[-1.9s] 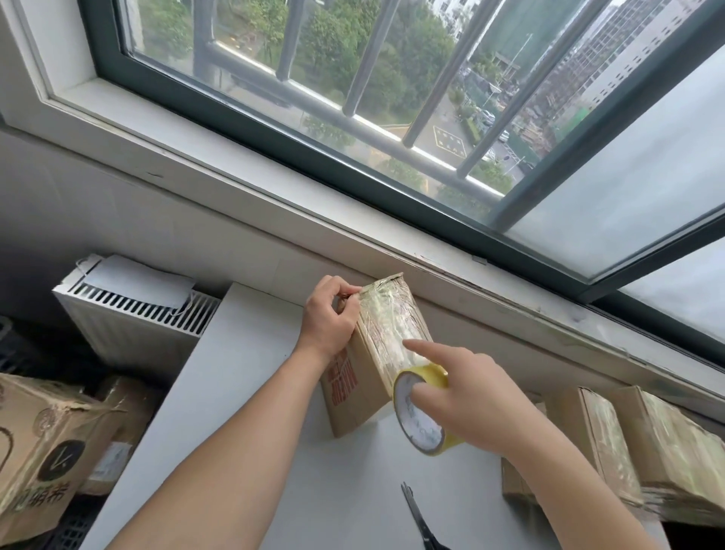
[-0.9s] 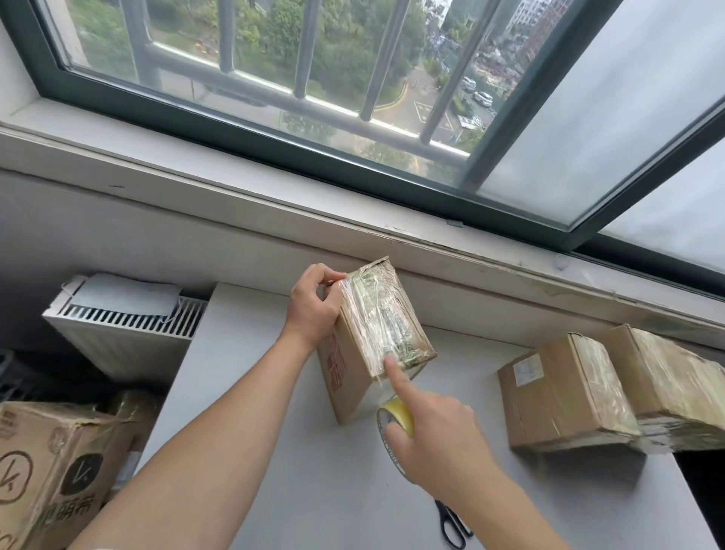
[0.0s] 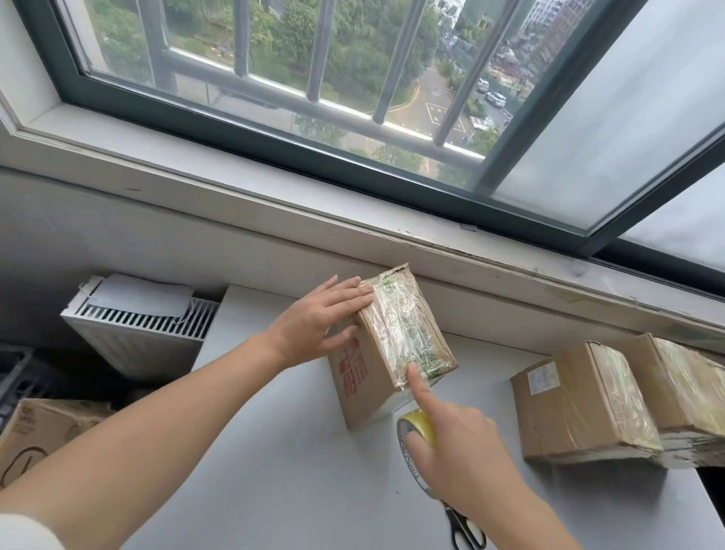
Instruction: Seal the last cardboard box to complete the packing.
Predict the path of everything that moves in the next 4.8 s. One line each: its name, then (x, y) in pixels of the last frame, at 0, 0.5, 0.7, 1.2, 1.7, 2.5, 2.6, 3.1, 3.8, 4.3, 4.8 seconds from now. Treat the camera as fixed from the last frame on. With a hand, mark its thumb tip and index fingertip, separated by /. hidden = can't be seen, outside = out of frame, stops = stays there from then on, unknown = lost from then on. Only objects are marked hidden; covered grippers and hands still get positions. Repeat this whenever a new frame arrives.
taped cardboard box with red print: (387, 345) (383, 346) (387, 346) (389, 348) (404, 357) (399, 357) (398, 357) (412, 362) (440, 383) stops
yellowish roll of packing tape: (420, 449) (422, 451) (422, 451) (408, 441) (380, 442) (384, 441) (386, 438) (393, 436) (412, 447) (425, 452) (426, 445)
black-handled scissors: (460, 525) (460, 525) (460, 525) (460, 525) (460, 525) (460, 525) (460, 525) (460, 525) (460, 525) (452, 514) (461, 496)
left hand: (355, 323)/(369, 294) (331, 267)/(331, 260) (368, 290)/(367, 285) (396, 270)/(397, 272) (433, 282)/(417, 296) (422, 281)/(424, 284) (421, 281)/(423, 284) (421, 341)/(413, 295) (399, 390)/(368, 409) (418, 408)/(410, 416) (418, 414)/(421, 411)
right hand: (406, 417)/(412, 355) (409, 417)/(410, 355) (409, 418)/(414, 355) (399, 424)/(408, 355) (374, 436)/(400, 362) (377, 433)/(398, 361) (379, 431)/(401, 360) (376, 442)/(423, 371) (480, 466)/(471, 450) (483, 539)/(481, 533) (480, 524)/(493, 544)

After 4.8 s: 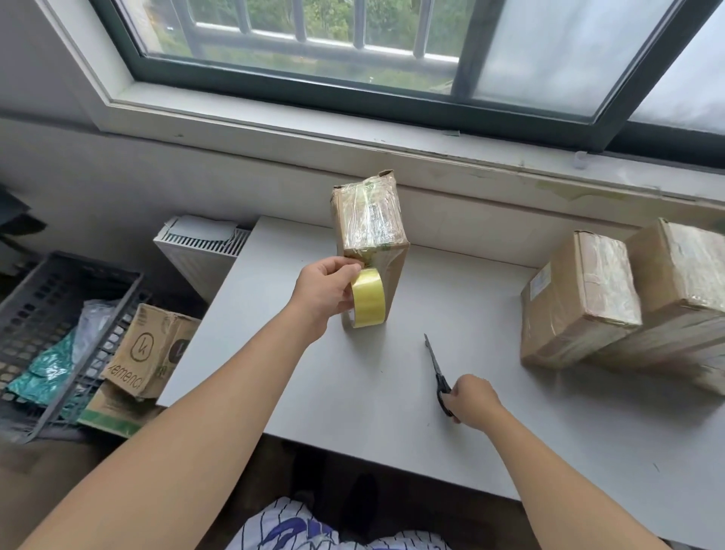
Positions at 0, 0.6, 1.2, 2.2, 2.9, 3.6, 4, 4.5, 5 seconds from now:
taped cardboard box with red print: (370, 240) (370, 240) (370, 240) (370, 240) (367, 243) (325, 240) (308, 227) (298, 211) (283, 253)
yellowish roll of packing tape: (366, 297) (338, 290) (332, 286) (319, 318) (285, 287) (293, 185) (254, 156) (235, 159) (279, 215)
black-handled scissors: (441, 381) (419, 281) (410, 272) (415, 345) (396, 327) stops
left hand: (356, 270)/(361, 269) (343, 255)/(345, 255) (339, 251)/(344, 262) (335, 290)/(339, 298) (301, 251)/(304, 260) (309, 149)/(318, 159) (282, 130)/(286, 140) (257, 131)/(263, 141) (297, 186)/(302, 196)
right hand: (448, 397)/(456, 411) (423, 291)/(436, 301) (404, 275)/(424, 285) (426, 353)/(438, 354) (336, 240)/(337, 216) (342, 255)/(329, 254) (317, 209)/(319, 205) (309, 247)/(350, 177) (314, 292)/(346, 255)

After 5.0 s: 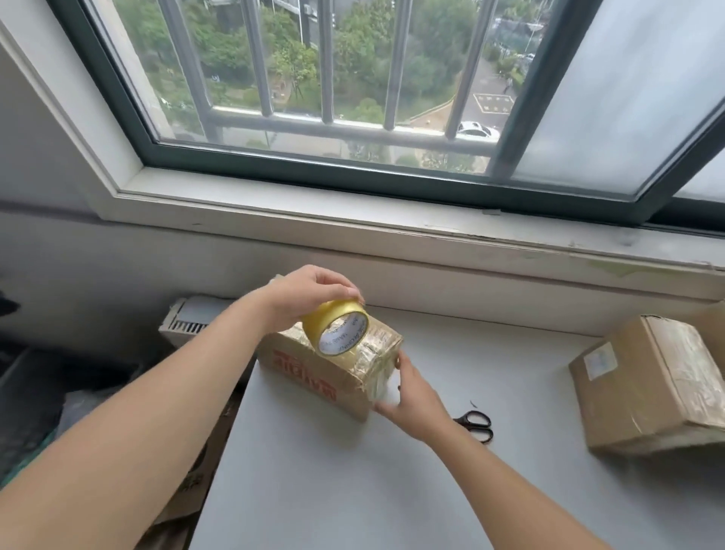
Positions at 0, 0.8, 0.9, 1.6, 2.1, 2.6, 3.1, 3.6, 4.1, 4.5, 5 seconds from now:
taped cardboard box with red print: (331, 357) (325, 348) (325, 348) (325, 348) (325, 348) (325, 348) (329, 346) (329, 344) (357, 370) (374, 373) (375, 347)
yellowish roll of packing tape: (336, 327) (413, 344) (416, 353) (423, 344) (438, 360) (431, 399) (432, 396) (442, 388) (474, 345) (426, 247) (389, 234)
left hand: (356, 294)/(361, 303) (384, 308)/(385, 308) (387, 317)/(388, 320) (401, 329)/(395, 335) (388, 311)/(382, 317) (359, 311)/(351, 319) (361, 320)/(346, 319) (378, 371)/(384, 320) (377, 396)/(416, 322) (410, 333)/(418, 296) (375, 292)/(389, 273)
right hand: (369, 400)/(396, 348) (399, 331)/(412, 300) (398, 335)/(407, 305) (413, 360)/(405, 321) (413, 352)/(415, 306) (404, 368)/(391, 343) (410, 368)/(398, 347) (412, 364)/(402, 342) (465, 337)/(439, 297) (398, 223)/(395, 216) (356, 212)/(362, 210)

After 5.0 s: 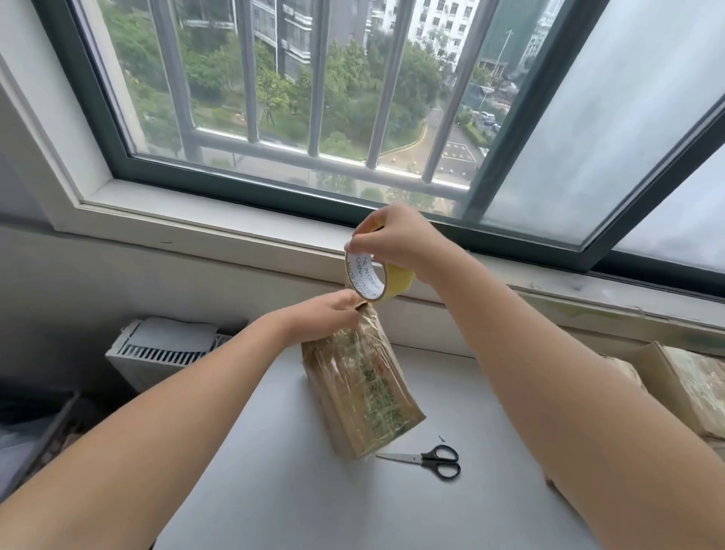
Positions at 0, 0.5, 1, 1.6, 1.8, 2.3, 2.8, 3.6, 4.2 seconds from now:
yellowish roll of packing tape: (378, 269) (378, 271) (389, 286) (411, 331) (410, 328) (405, 354) (409, 352) (413, 356) (413, 359)
left hand: (358, 323)/(371, 305) (370, 315)/(367, 322) (366, 317)/(363, 292) (358, 318)/(363, 298) (361, 317)/(362, 305) (361, 320)/(363, 307) (350, 322)/(355, 323) (363, 342)/(375, 327) (381, 309)/(385, 303)
right hand: (349, 245)/(352, 244) (350, 251)/(356, 251) (354, 268)/(355, 275) (366, 311)/(378, 317) (364, 305)/(378, 313) (366, 323)/(376, 329) (370, 327)/(385, 335) (375, 326)/(386, 334) (380, 329)/(386, 339)

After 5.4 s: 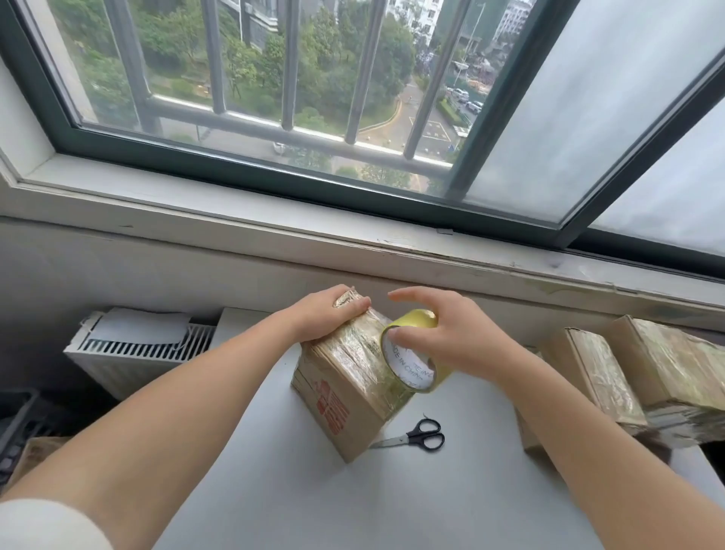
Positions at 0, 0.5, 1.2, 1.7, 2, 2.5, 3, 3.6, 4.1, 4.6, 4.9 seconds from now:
taped cardboard box with red print: (352, 378) (357, 376) (361, 374) (364, 370) (359, 370) (341, 365) (396, 407) (335, 391) (332, 389) (332, 391) (344, 389)
yellowish roll of packing tape: (417, 352) (455, 452) (447, 427) (436, 419) (438, 418) (422, 397) (426, 364) (475, 414) (457, 426) (465, 412) (460, 420)
left hand: (368, 300)/(356, 295) (362, 294)/(357, 306) (368, 297)/(365, 290) (422, 403)/(429, 331) (403, 438)/(433, 349) (364, 408)/(409, 341) (352, 394)/(376, 312) (264, 396)/(286, 327) (263, 396)/(285, 327) (257, 401)/(282, 332) (270, 401)/(297, 332)
right hand: (390, 330)/(386, 294) (424, 424)/(415, 375) (425, 427)/(430, 371) (414, 417)/(421, 365) (417, 416)/(420, 368) (402, 408)/(402, 357) (421, 370)/(399, 313) (474, 406)/(434, 378) (449, 426)/(425, 397) (457, 420)/(436, 396) (447, 420)/(435, 392)

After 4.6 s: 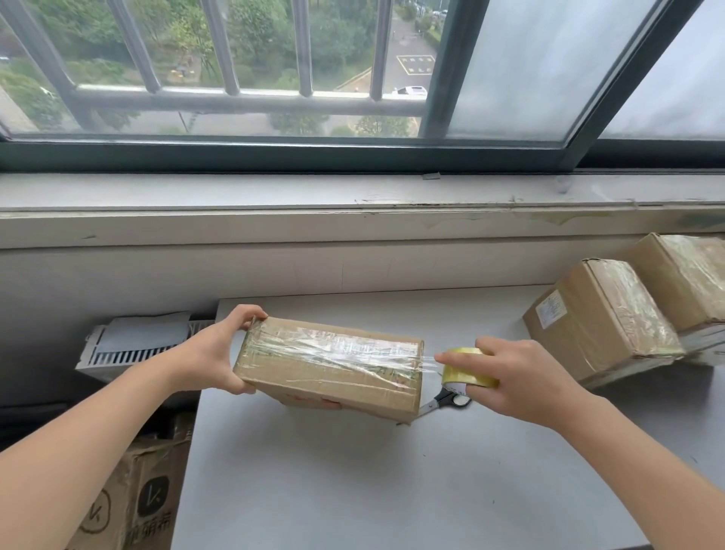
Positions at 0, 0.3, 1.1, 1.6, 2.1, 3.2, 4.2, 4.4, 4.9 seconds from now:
taped cardboard box with red print: (332, 370) (344, 366) (335, 357) (360, 354) (329, 352) (289, 351) (342, 368) (325, 366) (320, 366)
yellowish roll of packing tape: (469, 373) (468, 380) (454, 376) (447, 326) (409, 296) (390, 340) (343, 319) (379, 313) (407, 311)
left hand: (255, 392)/(268, 319) (268, 390)/(284, 316) (413, 397)/(430, 339) (401, 371)/(415, 282) (307, 358)/(305, 273) (314, 374)/(308, 272) (286, 385)/(291, 299) (263, 389)/(262, 306) (260, 391)/(267, 300)
right hand: (461, 383)/(437, 361) (454, 382)/(438, 355) (445, 379)/(430, 355) (441, 310)/(409, 284) (401, 286)/(358, 269) (389, 337)/(352, 308) (347, 320)/(303, 284) (379, 306)/(332, 292) (398, 305)/(364, 289)

